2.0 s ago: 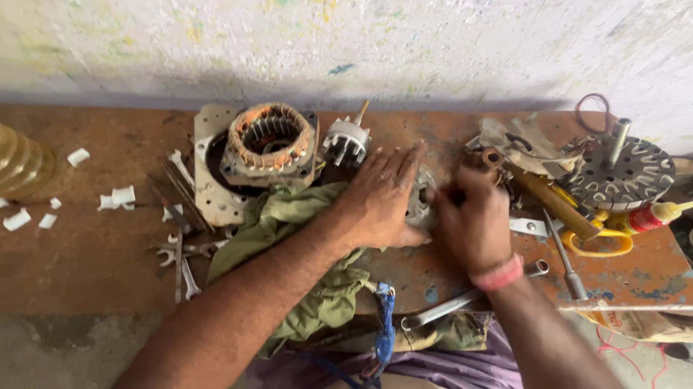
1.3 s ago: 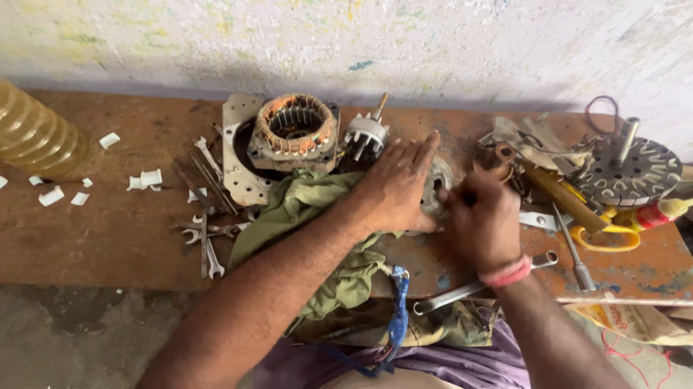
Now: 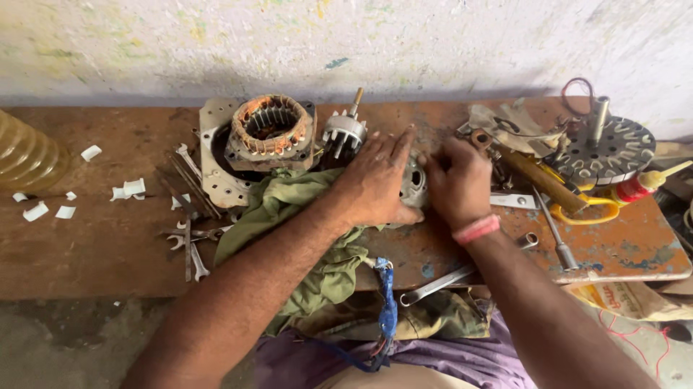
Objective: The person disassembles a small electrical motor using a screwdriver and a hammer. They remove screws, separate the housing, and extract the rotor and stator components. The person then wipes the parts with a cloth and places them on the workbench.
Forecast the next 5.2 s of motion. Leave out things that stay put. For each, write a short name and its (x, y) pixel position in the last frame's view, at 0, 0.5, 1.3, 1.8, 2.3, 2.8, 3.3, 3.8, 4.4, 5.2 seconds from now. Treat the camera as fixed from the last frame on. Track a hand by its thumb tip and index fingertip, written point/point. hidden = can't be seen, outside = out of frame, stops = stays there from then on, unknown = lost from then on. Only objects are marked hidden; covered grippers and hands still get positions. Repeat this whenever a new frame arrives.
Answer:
small green sandpaper piece: (440, 164) (434, 195) (434, 186) hidden hidden hidden hidden hidden hidden (464, 172)
left hand: (415, 219)/(407, 126) (413, 218)/(403, 123) (413, 215)/(403, 122) (414, 217)/(401, 128) (414, 216)/(404, 123) (411, 218)/(400, 122) (418, 217)/(406, 126) (417, 218)/(407, 120) (416, 216)/(403, 121) (401, 222)/(425, 128)
right hand: (425, 164)/(441, 169) (419, 176)/(432, 178) (420, 176)/(432, 184) (418, 160)/(428, 163) (421, 164)/(424, 164) (413, 166)/(419, 167) (421, 154)/(422, 154) (423, 161)/(423, 163) (417, 150)/(420, 152) (472, 160)/(468, 161)

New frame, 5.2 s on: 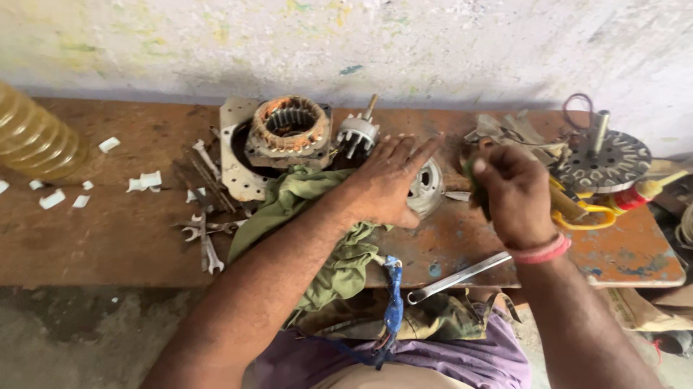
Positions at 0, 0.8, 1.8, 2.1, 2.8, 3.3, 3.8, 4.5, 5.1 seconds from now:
small green sandpaper piece: (473, 179) (457, 185) (445, 188) (440, 171) hidden hidden (462, 140) (432, 177) (436, 179)
left hand: (411, 226)/(437, 137) (435, 231)/(433, 130) (425, 224)/(421, 123) (427, 228)/(420, 125) (428, 229)/(420, 127) (427, 230)/(418, 124) (446, 175)/(424, 108) (424, 164)/(428, 159) (424, 173)/(428, 168)
right hand: (481, 169)/(477, 170) (441, 185)/(446, 180) (425, 176)/(439, 181) (432, 169)/(442, 172) (435, 164)/(443, 165) (429, 171)/(437, 171) (475, 137)/(473, 140) (426, 190)/(435, 163) (431, 188)/(437, 179)

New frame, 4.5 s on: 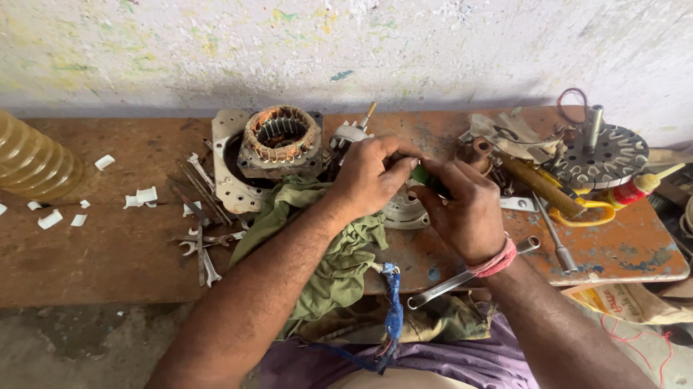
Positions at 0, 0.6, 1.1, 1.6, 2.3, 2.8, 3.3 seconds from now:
small green sandpaper piece: (423, 176) (428, 177) (425, 170) (439, 179) (441, 181) (431, 175) hidden
left hand: (415, 163)/(419, 157) (415, 173)/(419, 167) (411, 173)/(422, 160) (416, 233)/(421, 135) (413, 230)/(408, 128) (413, 232)/(405, 128) (415, 230)/(402, 129)
right hand: (417, 189)/(425, 162) (423, 187)/(428, 177) (435, 178)/(433, 169) (431, 174)/(439, 174) (434, 178)/(442, 180) (425, 169)/(430, 171) (423, 165)/(428, 167)

